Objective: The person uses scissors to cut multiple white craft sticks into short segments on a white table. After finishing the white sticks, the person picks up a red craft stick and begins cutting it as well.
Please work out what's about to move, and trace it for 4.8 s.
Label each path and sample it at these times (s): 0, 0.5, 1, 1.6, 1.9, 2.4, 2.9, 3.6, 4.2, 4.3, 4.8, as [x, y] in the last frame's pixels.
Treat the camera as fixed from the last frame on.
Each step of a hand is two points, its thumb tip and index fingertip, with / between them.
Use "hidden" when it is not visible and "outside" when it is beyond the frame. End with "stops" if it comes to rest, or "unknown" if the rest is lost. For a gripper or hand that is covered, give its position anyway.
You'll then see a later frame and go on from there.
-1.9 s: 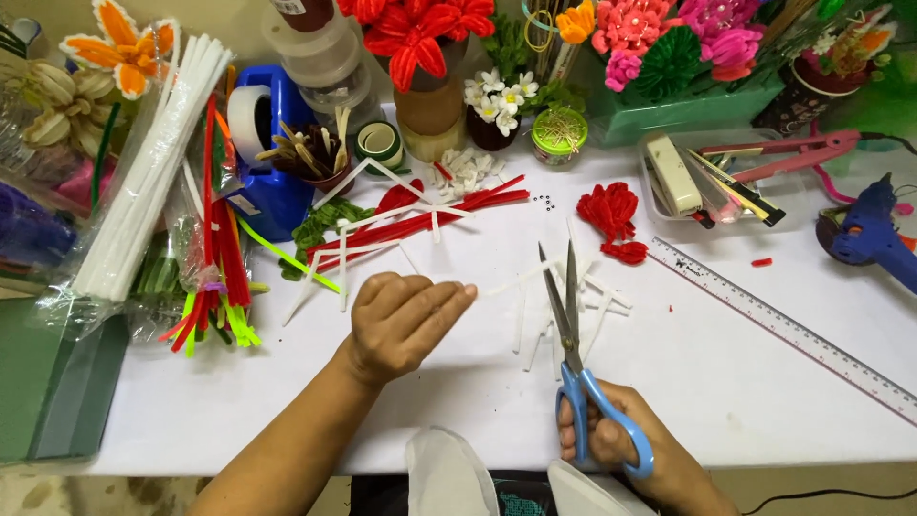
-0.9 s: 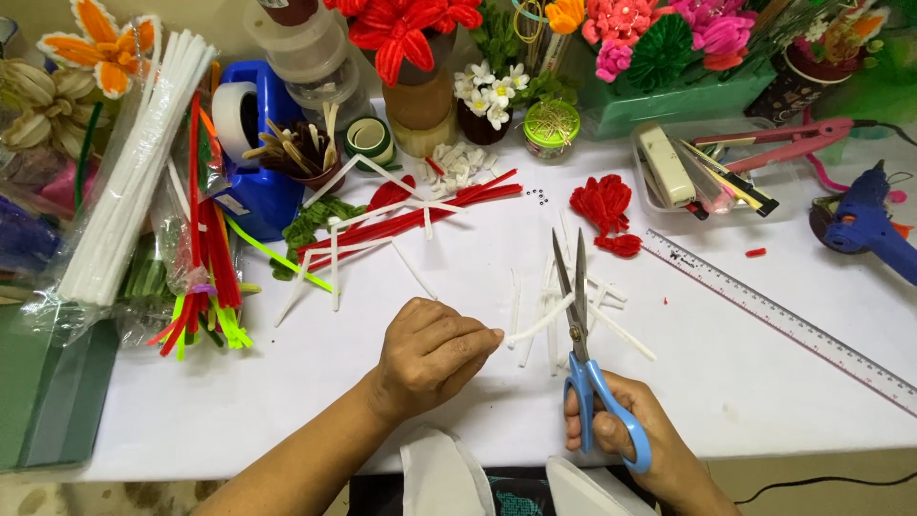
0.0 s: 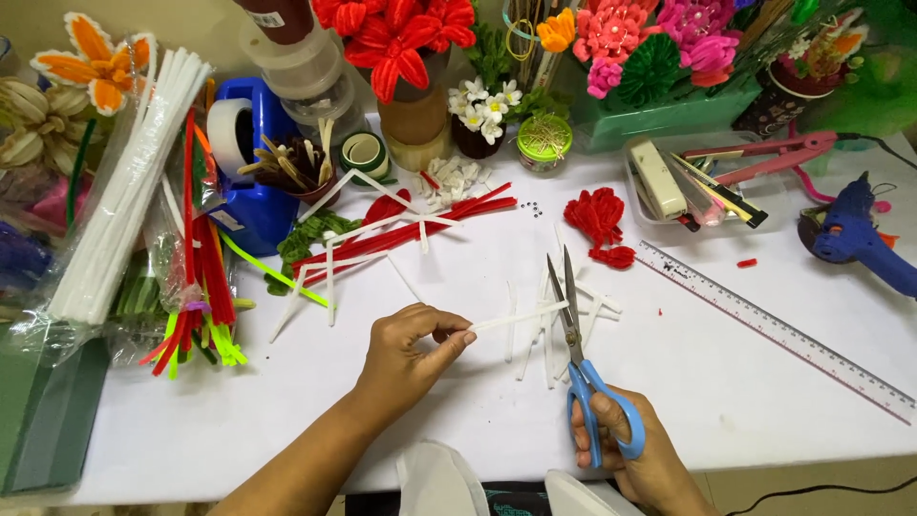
blue-handled scissors: [575, 345] [567, 354] [570, 356] [558, 370] [563, 365] [563, 360] [644, 299] [714, 288] [719, 294] [725, 300] [550, 374]
white pipe cleaner: [513, 317] [501, 333] [547, 320] [548, 331] [556, 336] [552, 327] [556, 388] [569, 351] [574, 349] [531, 326] [539, 271]
left hand: [470, 336]/[468, 333] [513, 345]/[500, 306] [552, 337]/[542, 317] [543, 326]/[540, 334] [541, 333]/[548, 343] [547, 323]/[546, 335] [549, 391]/[569, 325] [497, 356]/[510, 321] [510, 340]/[512, 341] [503, 330]/[505, 331] [497, 293]/[499, 291]
right hand: [591, 390]/[575, 423] [568, 426]/[578, 440] [555, 440]/[574, 442] [554, 453]/[545, 431] [555, 450]/[558, 437] [564, 423]/[577, 447] [576, 376]/[583, 354] [634, 352]/[648, 341] [638, 356]/[652, 344] [656, 353]/[656, 360] [560, 463]/[551, 448]

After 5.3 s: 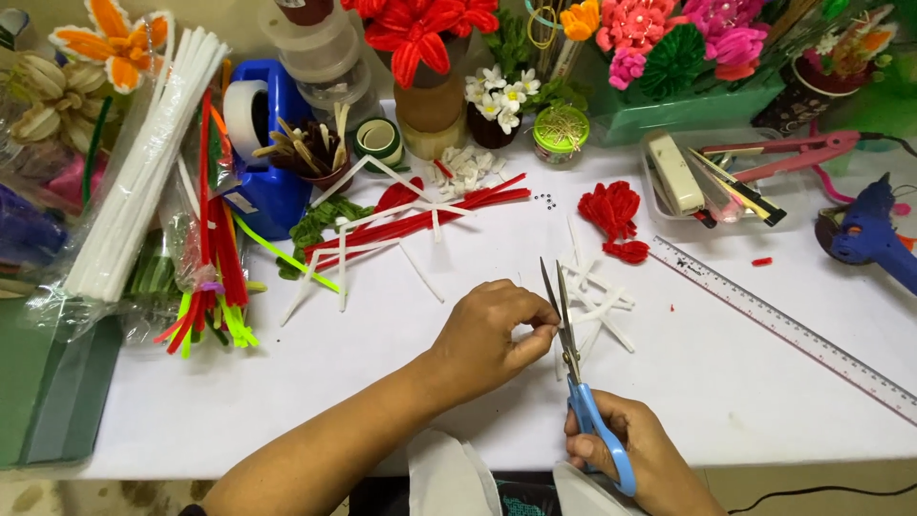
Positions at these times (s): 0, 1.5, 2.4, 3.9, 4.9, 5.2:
blue-handled scissors: [572, 364] [656, 351] [644, 354] [566, 339] [589, 359] [586, 374]
white pipe cleaner: [384, 214] [384, 214] [382, 221] [538, 304] [530, 323] [494, 285]
left hand: [548, 328]/[552, 325] [531, 273]/[537, 256] [378, 221]/[380, 228] [517, 316]/[516, 314] [480, 330]/[476, 330] [465, 304]/[457, 301]
right hand: [569, 440]/[567, 437] [655, 434]/[597, 395] [645, 440]/[593, 398] [588, 419]/[553, 420] [611, 410]/[592, 444] [625, 442]/[576, 445]

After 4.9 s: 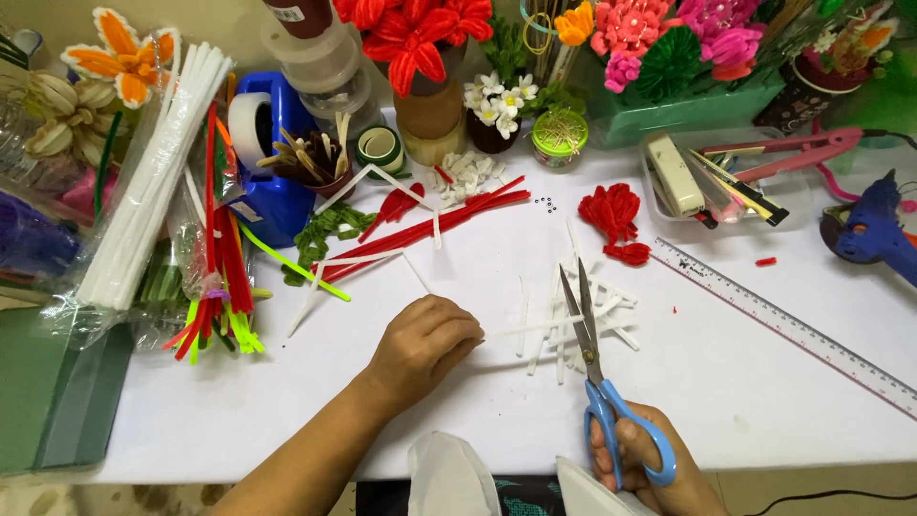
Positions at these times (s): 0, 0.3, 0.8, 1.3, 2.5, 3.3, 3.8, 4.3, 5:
blue-handled scissors: [592, 363] [587, 378] [547, 376] [566, 373] [640, 361] [626, 364] [557, 359] [564, 345] [559, 356]
white pipe cleaner: [530, 327] [492, 290] [537, 327] [567, 339] hidden hidden hidden hidden hidden
white pipe cleaner: [397, 185] [397, 185] [397, 185] [397, 185] [401, 191] [405, 186] [499, 264] [526, 302] [544, 308]
left hand: [479, 334]/[475, 334] [464, 308]/[456, 306] [529, 337]/[519, 330] [554, 342]/[550, 337] [395, 189]/[402, 176] [364, 193]/[364, 203] [461, 254]/[474, 253] [496, 311]/[497, 298] [536, 313]/[534, 314]
right hand: [614, 414]/[595, 448] [626, 447]/[579, 449] [563, 457]/[557, 454] [571, 448]/[580, 456] [685, 440]/[604, 432] [661, 439]/[594, 431] [594, 417]/[547, 437] [578, 415]/[555, 424] [553, 443]/[559, 437]

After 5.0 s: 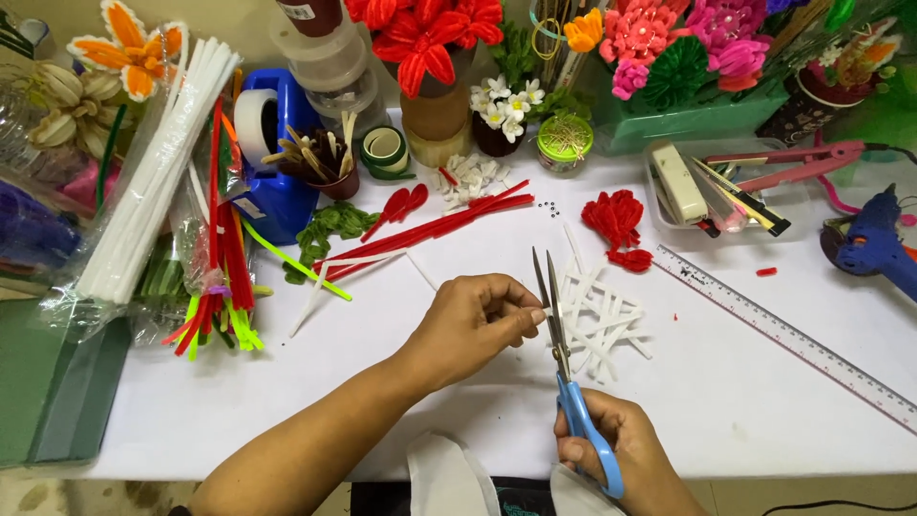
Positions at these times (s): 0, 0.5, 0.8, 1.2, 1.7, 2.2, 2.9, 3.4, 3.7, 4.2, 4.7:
blue-handled scissors: [562, 360] [572, 371] [576, 369] [575, 361] [615, 319] [720, 303] [581, 375] [586, 365] [596, 373] [601, 358] [618, 362]
white pipe cleaner: [549, 311] [562, 334] [570, 338] [567, 338] [564, 397] [582, 348] [556, 291] [584, 333] [587, 338] hidden hidden
white pipe cleaner: [365, 258] [365, 258] [365, 258] [365, 258] [365, 258] [365, 258] [365, 258] [365, 258] [365, 258] [365, 258] [383, 243]
left hand: [542, 316]/[540, 317] [560, 326]/[558, 333] [568, 332]/[562, 341] [564, 333]/[561, 338] [568, 414]/[592, 335] [518, 356]/[527, 344] [526, 313]/[538, 287] [550, 343]/[569, 323] [552, 346]/[575, 333] [535, 329]/[548, 293] [394, 255]/[397, 255]
right hand: [555, 446]/[561, 441] [564, 458]/[573, 446] [577, 447]/[580, 450] [585, 425]/[566, 438] [568, 397]/[580, 388] [649, 358]/[661, 350] [607, 453]/[580, 464] [600, 438]/[579, 441] [605, 444]/[605, 455] [623, 421]/[585, 426] [650, 433]/[589, 426]

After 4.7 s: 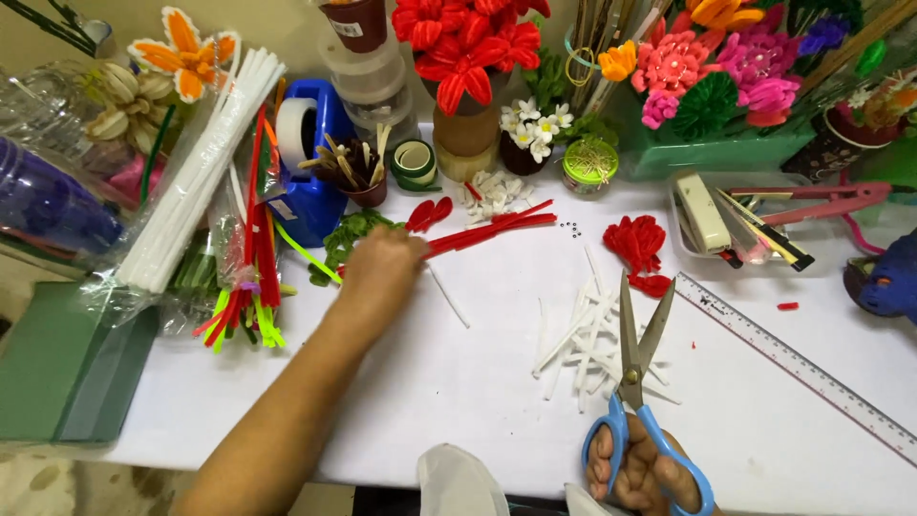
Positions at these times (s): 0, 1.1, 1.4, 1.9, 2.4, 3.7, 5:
blue-handled scissors: [632, 384] [591, 378] [596, 381] [615, 389] [610, 375] [588, 389] [763, 397]
white pipe cleaner: [408, 251] [564, 332] [570, 341] [584, 345] [564, 340] [588, 356] hidden
pile of short white pipe cleaner pieces: [600, 338] [600, 338] [600, 338] [600, 338] [600, 338] [600, 338] [617, 359]
left hand: [414, 263]/[417, 263] [536, 337]/[526, 345] [537, 337]/[527, 352] [547, 346]/[538, 346] [510, 353]/[505, 351] [572, 355]/[541, 314] [654, 417]/[656, 339]
right hand: [663, 458]/[600, 447] [612, 454]/[570, 453] [607, 453]/[575, 454] [621, 464]/[602, 463] [616, 437]/[610, 459] [593, 476]/[576, 467] [734, 479]/[744, 432]

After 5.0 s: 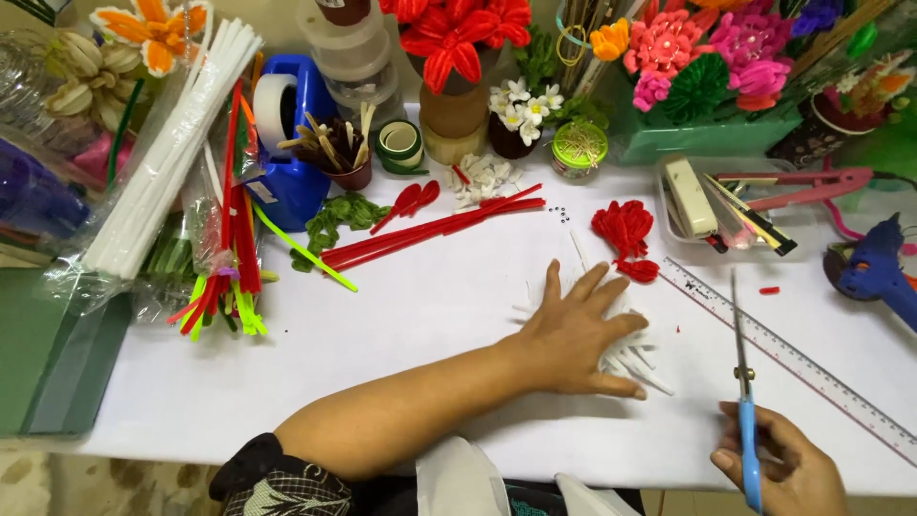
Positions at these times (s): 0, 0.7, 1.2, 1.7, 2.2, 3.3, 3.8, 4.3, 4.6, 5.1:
blue-handled scissors: [744, 377] [700, 348] [689, 344] [755, 361] stops
pile of short white pipe cleaner pieces: [605, 341] [476, 333] [468, 326] stops
bunch of long red pipe cleaners: [434, 228] [434, 228] [438, 228] [441, 222] [446, 202] [424, 146] stops
short red pipe cleaner piece: hidden hidden hidden hidden hidden [476, 198] [489, 182] [401, 246] stops
left hand: [640, 398]/[643, 322] [484, 384]/[509, 304] [413, 237]/[416, 232] [416, 229]/[414, 224] [405, 211]/[411, 200] [371, 196]/[382, 192] stops
right hand: [714, 456]/[725, 411] [718, 423]/[753, 363] [694, 359]/[702, 309] [498, 220]/[488, 209] [541, 209]/[538, 199] [503, 203]/[499, 191] [502, 196]/[503, 187] [460, 170]/[458, 167] [457, 180]/[466, 178] [428, 197]/[423, 187]

